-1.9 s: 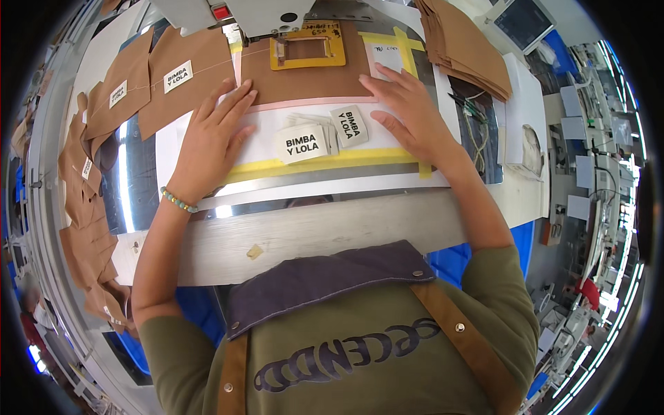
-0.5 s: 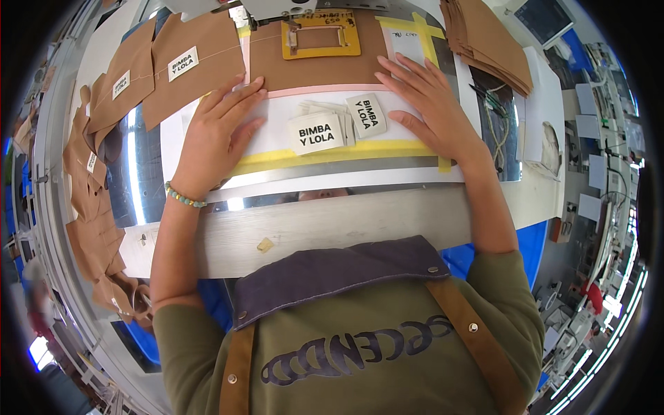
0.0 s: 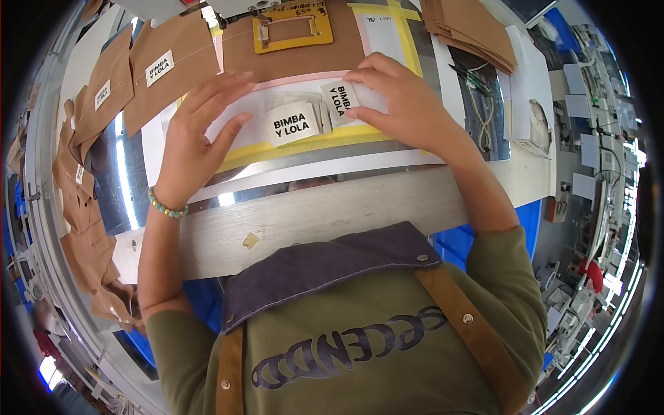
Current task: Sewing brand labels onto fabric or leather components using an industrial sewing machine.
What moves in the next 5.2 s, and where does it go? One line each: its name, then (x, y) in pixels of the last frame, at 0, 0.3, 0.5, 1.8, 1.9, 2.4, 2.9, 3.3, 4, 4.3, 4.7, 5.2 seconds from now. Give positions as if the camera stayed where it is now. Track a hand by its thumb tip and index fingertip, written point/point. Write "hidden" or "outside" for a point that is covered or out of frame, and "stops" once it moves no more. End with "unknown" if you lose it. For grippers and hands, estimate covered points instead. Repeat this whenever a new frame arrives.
white BIMBA Y LOLA label: (341, 101) (341, 90) (320, 87) (294, 30) stops
left hand: (243, 116)/(252, 85) (294, 110)/(303, 73) (316, 93)/(316, 65) (273, 70)/(280, 40) (279, 67)/(285, 36) (286, 64)/(293, 30) (299, 60)/(307, 28) (290, 65)/(297, 33) (296, 64)/(301, 27) (300, 64)/(301, 24) (301, 64)/(303, 26) (287, 64)/(289, 34)
right hand: (355, 103)/(352, 83) (354, 88)/(347, 80) (337, 78)/(321, 65) (308, 19)/(304, 16) (309, 22)/(304, 17) (334, 42)/(321, 34) (328, 48)/(316, 35) (328, 51)/(316, 36) (326, 55)/(316, 32) (324, 58)/(318, 35) (323, 56)/(313, 31) (318, 60)/(309, 36)

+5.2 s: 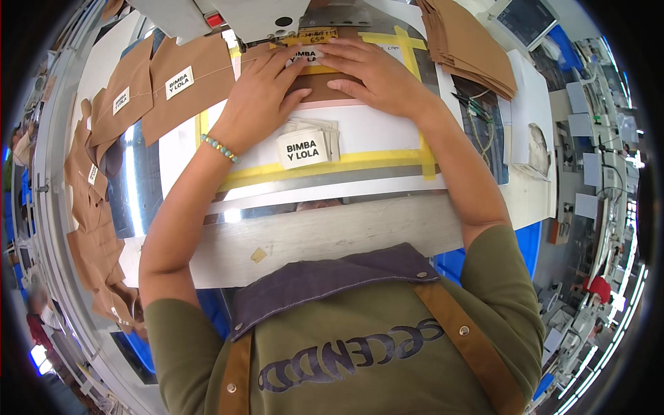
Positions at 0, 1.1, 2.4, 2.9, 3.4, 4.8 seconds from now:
white BIMBA Y LOLA label: (305, 56) (302, 57) (306, 43) (304, 43) (282, 55) (275, 59)
left hand: (300, 89)/(303, 60) (274, 86)/(269, 57) (237, 104)/(237, 89) (254, 92)/(255, 68) (279, 92)/(276, 61) (291, 84)/(290, 58)
right hand: (329, 86)/(322, 62) (328, 71)/(301, 65) (319, 61)/(295, 53) unknown

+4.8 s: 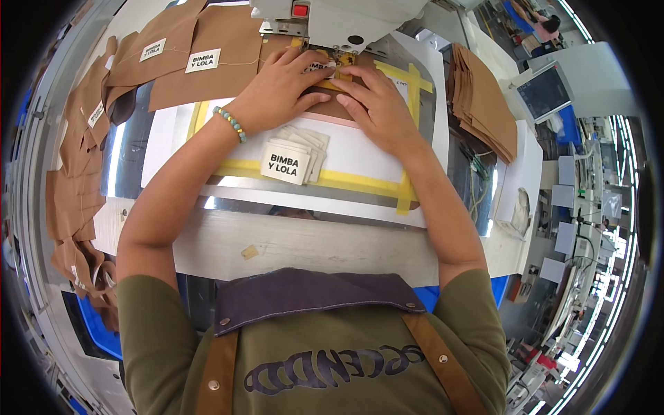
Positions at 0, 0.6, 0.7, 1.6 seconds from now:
left hand: (324, 96)/(331, 71) (313, 96)/(325, 75) (309, 97)/(324, 75) (303, 98)/(323, 75)
right hand: (340, 101)/(336, 85) (332, 104)/(336, 77) (332, 105)/(336, 78) (385, 73)/(378, 66)

